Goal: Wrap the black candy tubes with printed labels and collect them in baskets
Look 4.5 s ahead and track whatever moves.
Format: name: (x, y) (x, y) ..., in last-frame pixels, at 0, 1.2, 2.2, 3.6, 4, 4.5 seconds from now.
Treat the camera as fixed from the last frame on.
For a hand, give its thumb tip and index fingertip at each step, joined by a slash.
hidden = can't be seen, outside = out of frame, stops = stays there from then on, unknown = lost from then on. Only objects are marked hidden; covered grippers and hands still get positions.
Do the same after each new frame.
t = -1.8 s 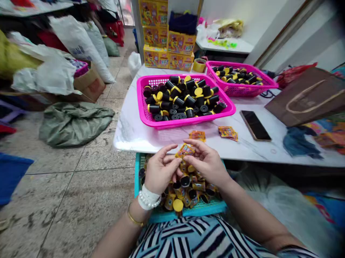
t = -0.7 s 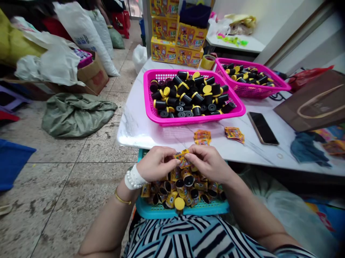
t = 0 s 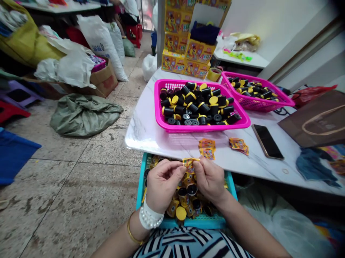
yellow printed label sleeve: (189, 164) (180, 166) (183, 158) (179, 167) (184, 164) (188, 168)
black candy tube with yellow cap: hidden hidden (206, 149) (183, 168) (187, 165) (191, 167)
left hand: (184, 165)/(185, 165) (179, 163)/(178, 164) (181, 156)/(181, 155) (189, 171)/(187, 161) (185, 164)/(185, 160) (192, 175)/(197, 164)
right hand: (195, 162)/(200, 175) (179, 111)/(178, 104) (206, 154)/(207, 142) (191, 174)/(189, 164) (196, 172)/(193, 161) (195, 173)/(196, 163)

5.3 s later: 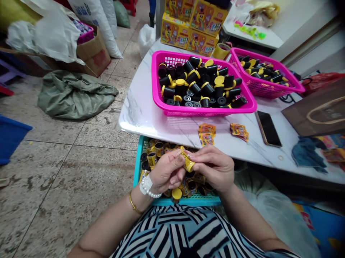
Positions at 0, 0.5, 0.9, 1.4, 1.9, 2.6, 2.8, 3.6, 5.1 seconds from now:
yellow printed label sleeve: hidden hidden hidden hidden hidden (205, 134) (206, 136) (216, 135) (174, 152)
left hand: (186, 158)/(187, 162) (189, 158)/(187, 165) (187, 159)/(182, 157) (185, 151)/(181, 149) (199, 142)/(193, 142) (192, 144)/(187, 145) (202, 143)/(197, 145) (214, 142)/(206, 140) (176, 157)/(176, 158)
right hand: (192, 167)/(191, 161) (193, 170)/(192, 165) (207, 139)/(206, 136) (210, 140)/(208, 140) (209, 134)/(208, 133) (214, 132)/(212, 132) (217, 131)/(217, 132) (225, 139)/(235, 127) (183, 158)/(185, 168)

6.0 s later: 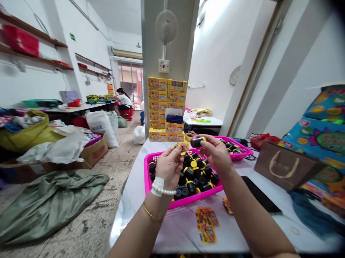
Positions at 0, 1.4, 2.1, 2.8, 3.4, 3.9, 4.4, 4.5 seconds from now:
yellow printed label sleeve: (182, 147) (173, 165) (172, 175) (166, 184) (164, 194) (160, 201) (159, 203) (153, 223)
black candy tube with yellow cap: (197, 143) (188, 160) (187, 168) (179, 179) (170, 192) (163, 199) (161, 203) (156, 223)
left hand: (184, 150)/(183, 150) (170, 164)/(171, 166) (172, 174)/(171, 174) (167, 185)/(163, 188) (175, 197)/(169, 188) (164, 197)/(163, 190) (158, 213)/(153, 189) (156, 227)/(155, 211)
right hand: (201, 143)/(198, 138) (188, 164)/(187, 157) (188, 171)/(185, 164) (182, 185)/(178, 173) (174, 201)/(169, 186) (174, 202)/(169, 193) (169, 210)/(165, 195) (167, 231)/(161, 215)

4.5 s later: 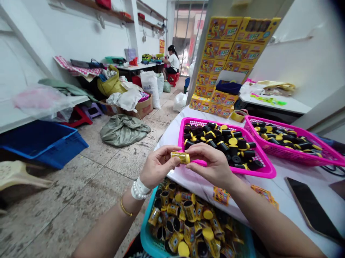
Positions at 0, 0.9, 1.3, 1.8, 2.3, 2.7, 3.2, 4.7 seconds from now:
yellow printed label sleeve: (180, 158) (186, 230) (185, 231) (178, 224) hidden hidden hidden hidden
black candy tube with yellow cap: (182, 158) (187, 232) (185, 234) (179, 227) hidden hidden hidden hidden
yellow printed label sleeve: hidden hidden hidden hidden (226, 187) (204, 193) (193, 205) (169, 187)
left hand: (181, 160)/(183, 152) (184, 224)/(180, 230) (184, 215)/(185, 228) (181, 215)/(178, 222) (182, 201)/(178, 193) (201, 200)/(199, 194) (193, 191)/(189, 197) (170, 188)/(166, 188)
right hand: (189, 167)/(187, 155) (190, 240)/(188, 226) (187, 241)/(187, 234) (198, 225)/(194, 216) (234, 191)/(234, 194) (212, 202)/(210, 203) (199, 197)/(204, 214) (201, 159)/(212, 158)

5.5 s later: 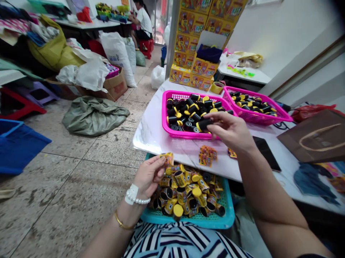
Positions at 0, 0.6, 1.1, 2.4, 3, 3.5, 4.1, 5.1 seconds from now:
yellow printed label sleeve: (167, 159) (175, 163) (179, 163) (180, 165) (176, 175) (182, 178) (183, 177) (186, 180)
black candy tube with yellow cap: (204, 125) (204, 158) (190, 162) (189, 165) (183, 175) (185, 178) (184, 178) (188, 182)
left hand: (168, 159)/(167, 161) (176, 162)/(174, 162) (177, 161)/(177, 164) (178, 162)/(177, 164) (184, 177)/(183, 169) (186, 183)/(188, 172) (184, 168)/(181, 178) (190, 179)/(188, 182)
right hand: (206, 128)/(204, 118) (201, 160)/(202, 151) (188, 167)/(193, 159) (186, 172)/(192, 162) (186, 181)/(185, 167) (189, 187)/(191, 172) (186, 186)/(186, 176) (191, 188)/(190, 180)

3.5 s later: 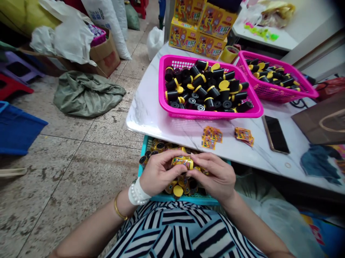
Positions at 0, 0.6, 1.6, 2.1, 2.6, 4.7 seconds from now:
yellow printed label sleeve: (182, 163) (182, 161) (186, 164) (199, 171) hidden hidden
black candy tube with yellow cap: (185, 163) (183, 163) (188, 167) (200, 173) hidden hidden
teal basket of labeled tubes: (184, 173) (184, 173) (184, 173) (184, 173) (184, 173) (74, 131)
left hand: (186, 169)/(189, 157) (184, 153)/(180, 163) (191, 165)/(188, 166) (157, 163)/(155, 151) (149, 161)/(153, 156) (58, 151)/(60, 146)
right hand: (189, 173)/(192, 158) (186, 171)/(186, 161) (191, 173)/(190, 165) (203, 183)/(200, 176) (227, 177)/(248, 166) (145, 116)/(147, 114)

